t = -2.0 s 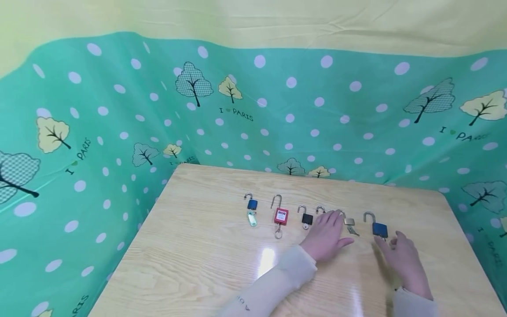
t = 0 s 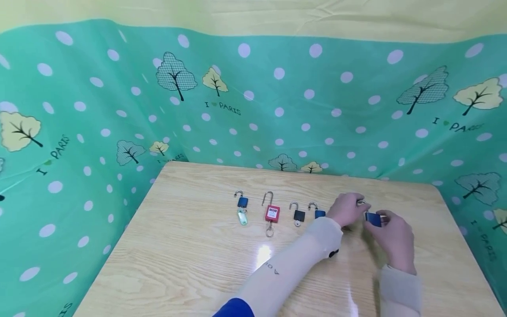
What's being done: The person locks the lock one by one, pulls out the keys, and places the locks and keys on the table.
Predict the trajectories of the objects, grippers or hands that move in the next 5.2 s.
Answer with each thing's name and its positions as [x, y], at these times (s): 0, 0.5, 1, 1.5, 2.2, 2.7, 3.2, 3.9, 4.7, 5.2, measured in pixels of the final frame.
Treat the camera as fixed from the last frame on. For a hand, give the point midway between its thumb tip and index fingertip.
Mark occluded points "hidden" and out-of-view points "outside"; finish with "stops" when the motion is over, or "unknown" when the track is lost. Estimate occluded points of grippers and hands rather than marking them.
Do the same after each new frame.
large blue padlock: [373, 217] [372, 213] [370, 213] [366, 210] [364, 209] [369, 209] [368, 209] [372, 207] [371, 207] [375, 202]
silver key on ring: hidden hidden [368, 227] [367, 225] [365, 224] [369, 224] [372, 225] [376, 223] stops
left hand: [368, 202] [371, 197] [374, 196] [371, 195] [370, 195] [376, 196] [373, 197] [373, 194] [376, 199] [374, 193]
right hand: [372, 220] [371, 213] [370, 213] [366, 212] [367, 210] [371, 211] [371, 210] [373, 206] [372, 204] [374, 201]

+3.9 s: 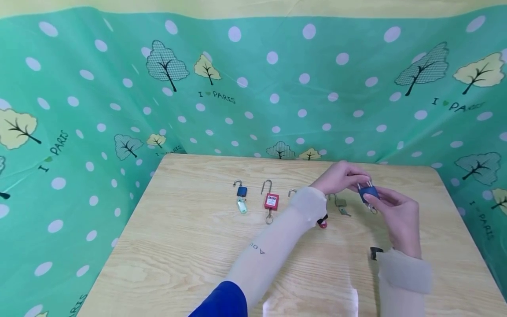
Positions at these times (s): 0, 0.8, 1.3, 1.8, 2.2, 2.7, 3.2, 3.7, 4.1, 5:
large blue padlock: [368, 193] [367, 193] [372, 188] [364, 189] [365, 190] [367, 188] [370, 205] [373, 205] [371, 205] [371, 200]
silver key on ring: [372, 209] [372, 209] [373, 206] [364, 203] [366, 203] [377, 210] [377, 218] [377, 223] [378, 222] hidden
left hand: [370, 180] [373, 185] [372, 179] [365, 179] [363, 179] [365, 180] [371, 196] [372, 196] [370, 195] [346, 184]
right hand: [370, 192] [369, 190] [371, 187] [368, 198] [371, 200] [381, 207] [378, 219] [379, 227] [379, 226] [364, 208]

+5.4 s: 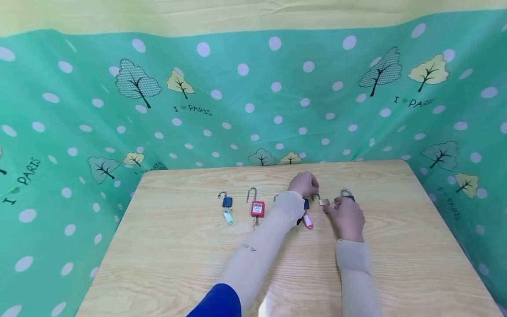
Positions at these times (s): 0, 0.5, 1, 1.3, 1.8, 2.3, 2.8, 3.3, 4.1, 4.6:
small brass padlock: [324, 202] [324, 204] [326, 204] [329, 200] [326, 198] [324, 192] [325, 190] stops
left hand: [317, 190] [317, 194] [320, 197] [321, 193] [320, 187] [318, 183] [317, 182] [321, 181] [326, 177] [326, 177]
right hand: [328, 205] [328, 207] [328, 208] [329, 205] [325, 201] [324, 195] [324, 192] [323, 191] [325, 188] [324, 187]

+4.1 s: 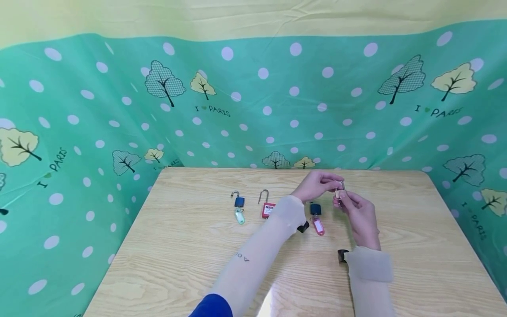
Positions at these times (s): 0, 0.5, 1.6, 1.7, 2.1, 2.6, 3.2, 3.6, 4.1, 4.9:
small brass padlock: [340, 193] [340, 192] [343, 190] [343, 192] [347, 191] [344, 188] [345, 185] [340, 180] [341, 192] [342, 207]
small bunch of metal keys: [338, 203] hidden hidden hidden hidden [342, 199] [345, 195] [349, 200] [350, 209] [345, 223]
left hand: [341, 182] [341, 182] [345, 187] [346, 187] [349, 185] [346, 182] [352, 180] [344, 174] [343, 191] [344, 206]
right hand: [339, 193] [339, 192] [343, 192] [344, 192] [346, 190] [343, 193] [344, 194] [347, 201] [350, 213] [348, 231]

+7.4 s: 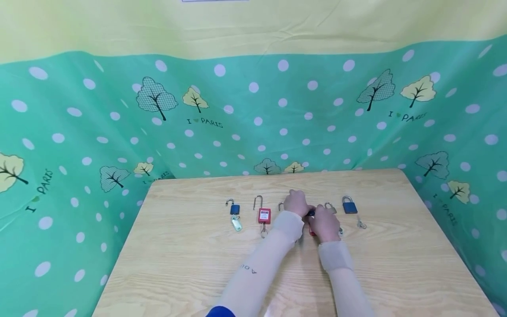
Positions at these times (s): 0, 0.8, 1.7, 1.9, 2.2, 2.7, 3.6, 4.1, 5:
small blue padlock: [311, 213] [309, 210] [309, 204] [309, 202] [308, 202] [311, 202] stops
key with pink tag: [312, 231] [311, 227] [312, 220] [312, 219] [312, 220] [313, 219] [312, 219] [313, 219] [318, 226]
left hand: [306, 206] [306, 203] [307, 195] [308, 192] [307, 192] [309, 192] [310, 194] stops

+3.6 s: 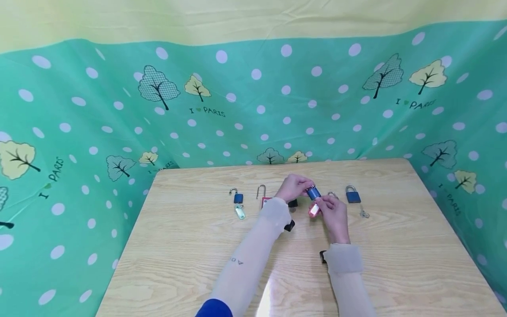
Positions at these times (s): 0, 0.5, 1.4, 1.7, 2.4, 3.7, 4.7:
left hand: [313, 185] [315, 185] [315, 188] [314, 186] [312, 192] [301, 189] [286, 187]
right hand: [316, 199] [317, 199] [315, 204] [317, 206] [319, 220] [320, 218] [305, 212]

